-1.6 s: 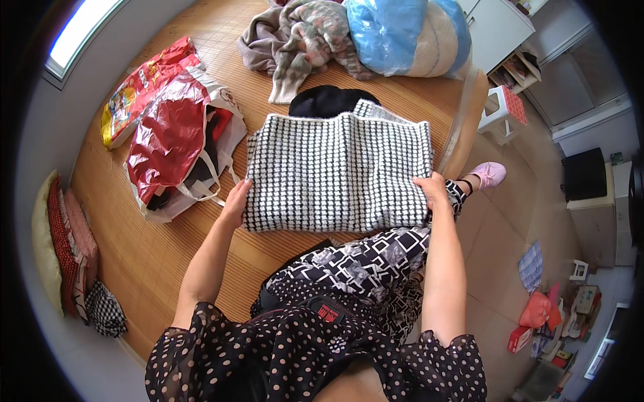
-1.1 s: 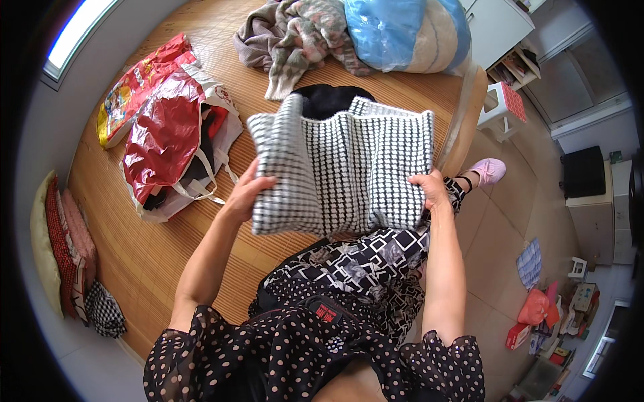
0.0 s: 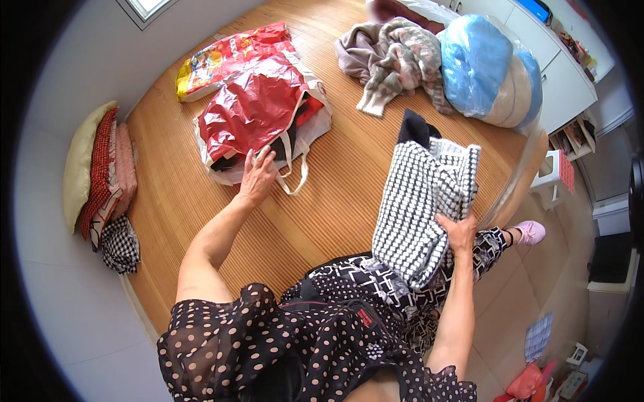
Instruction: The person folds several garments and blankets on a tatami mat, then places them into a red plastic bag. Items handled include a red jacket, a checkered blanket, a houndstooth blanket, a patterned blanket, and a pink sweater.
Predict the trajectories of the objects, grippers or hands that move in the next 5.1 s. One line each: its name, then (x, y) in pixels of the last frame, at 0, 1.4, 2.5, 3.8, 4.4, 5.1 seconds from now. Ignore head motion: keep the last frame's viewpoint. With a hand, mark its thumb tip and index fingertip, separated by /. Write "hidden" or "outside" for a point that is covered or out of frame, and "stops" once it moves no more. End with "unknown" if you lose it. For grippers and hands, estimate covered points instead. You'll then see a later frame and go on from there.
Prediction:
black-and-white checkered knit bundle: (425, 206) (457, 175) stops
red plastic bag with white handles: (260, 116) (285, 148) (326, 176) (350, 169) (371, 168) (346, 187)
left hand: (270, 174)/(274, 170) (362, 199)/(364, 192) (405, 241)/(426, 193) (374, 191)/(364, 189) (380, 193)/(387, 194) (350, 246)/(345, 240)
right hand: (440, 215)/(461, 194) (440, 221)/(436, 220) (421, 227)/(421, 235) (353, 192)/(361, 182) (384, 187)/(378, 180) (390, 203)/(389, 203)

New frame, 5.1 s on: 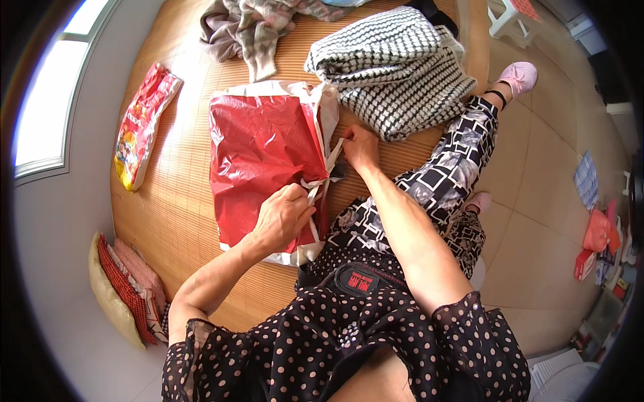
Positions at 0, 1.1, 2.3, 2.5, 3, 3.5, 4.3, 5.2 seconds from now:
red plastic bag with white handles: (270, 166) (242, 167) (263, 175) (268, 178) (268, 174) (270, 177) (206, 212) (174, 266)
gray and pink patterned fleece sweater: (270, 22) (270, 22) (270, 22) (270, 22) (270, 22) (270, 22) (270, 22) (259, 3)
left hand: (314, 213)/(306, 210) (332, 162)/(332, 157) (321, 151)/(322, 146) (321, 145)/(315, 142) (323, 156)/(312, 153) (318, 189)/(314, 186) (256, 183)/(247, 171) (272, 70)/(270, 68)
right hand: (344, 139)/(344, 139) (334, 158)/(331, 153) (327, 162)/(331, 153) (330, 155)/(331, 152) (332, 152)/(327, 149) (338, 150)/(339, 147) (382, 141)/(382, 138) (371, 98)/(377, 74)

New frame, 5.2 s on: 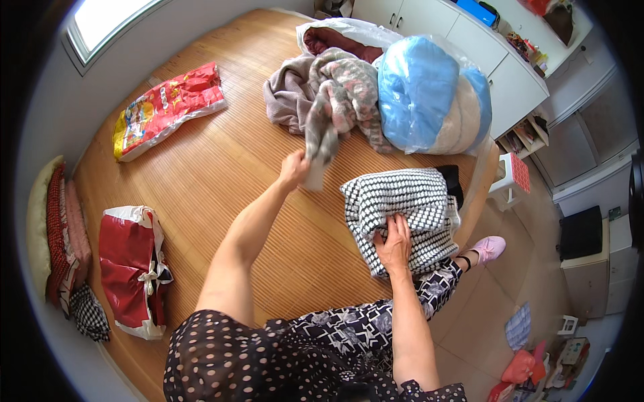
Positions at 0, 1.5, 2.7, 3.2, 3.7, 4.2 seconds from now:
gray and pink patterned fleece sweater: (342, 98) (366, 280) (268, 354) (295, 322) (251, 344) (240, 328)
left hand: (310, 161)/(308, 156) (324, 216)/(317, 209) (172, 277)/(164, 273) (281, 177)/(278, 169) (190, 225)/(194, 218) (210, 237)/(214, 233)
right hand: (377, 234)/(390, 217) (431, 390)/(435, 382) (397, 394)/(389, 380) (376, 371)/(379, 357) (376, 356)/(383, 346) (391, 364)/(402, 355)

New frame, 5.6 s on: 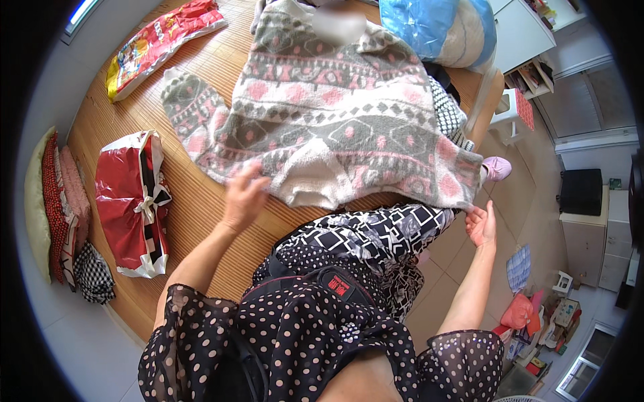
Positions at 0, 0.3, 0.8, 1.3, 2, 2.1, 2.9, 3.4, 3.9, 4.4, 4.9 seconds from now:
gray and pink patterned fleece sweater: (332, 116) (329, 109) (320, 104) (318, 113) (324, 108) (323, 109) (330, 118) (262, 132) (268, 141) (278, 136) (277, 141)
left hand: (262, 191)/(266, 180) (337, 207)/(351, 177) (294, 150)/(315, 154) (249, 141)/(252, 138) (183, 137)/(172, 136) (179, 135)/(178, 131) (244, 159)/(233, 147) (148, 159)/(145, 138) (206, 136)/(202, 123) (235, 63)/(241, 49) (235, 61)/(240, 55)
right hand: (485, 201)/(470, 206) (470, 189)/(461, 199) (414, 135)/(400, 119) (415, 184)/(405, 157) (417, 198)/(412, 173) (417, 197)/(411, 173) (411, 197)/(410, 173) (335, 246)/(322, 227) (358, 156)/(356, 143) (362, 88)/(375, 86) (354, 94)/(359, 87)

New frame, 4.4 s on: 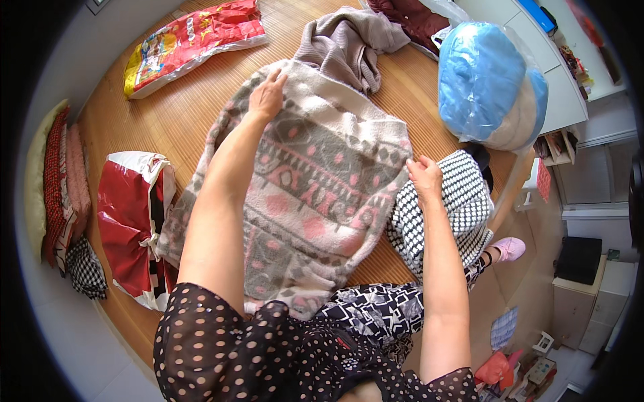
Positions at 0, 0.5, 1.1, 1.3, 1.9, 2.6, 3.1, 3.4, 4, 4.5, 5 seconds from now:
gray and pink patterned fleece sweater: (307, 186) (305, 193) (244, 263) (247, 252) (222, 130) stops
pink sweater with checkered cuffs: (347, 47) (347, 47) (347, 47) (347, 47) (347, 47) (398, 52) (354, 231) (359, 252) (309, 284) (311, 271) (315, 247)
left hand: (277, 92)/(287, 77) (278, 92)/(285, 86) (160, 265)/(156, 250) (206, 281)/(198, 275) (227, 183)/(204, 161) (320, 78)/(327, 77) (326, 315)/(342, 306) (323, 156)/(331, 127) (187, 255)/(190, 257) (298, 141)/(308, 129) (172, 173)/(182, 180)
right hand: (406, 161)/(419, 158) (396, 165)/(402, 157) (315, 324)/(302, 312) (340, 261)/(350, 236) (322, 230)/(330, 204) (319, 235)/(325, 213) (391, 236)/(359, 230) (385, 247)/(358, 241) (393, 294)/(390, 280) (397, 209)/(389, 202) (490, 245)/(485, 243)

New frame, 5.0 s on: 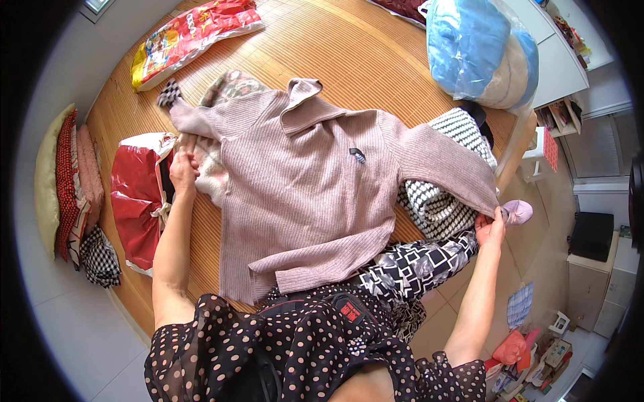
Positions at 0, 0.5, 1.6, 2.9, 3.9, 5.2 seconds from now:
pink sweater with checkered cuffs: (312, 186) (322, 192) (368, 180) (331, 176) (338, 180) (364, 169)
left hand: (182, 148)/(191, 155) (298, 82)/(298, 90) (248, 73)/(281, 73) (193, 106)/(187, 108) (165, 100)/(173, 102) (367, 70)/(351, 53)
right hand: (499, 204)/(494, 203) (557, 184)/(549, 173) (459, 108)/(461, 86) (448, 196)/(450, 185) (441, 190)/(445, 181) (439, 159)/(452, 149)

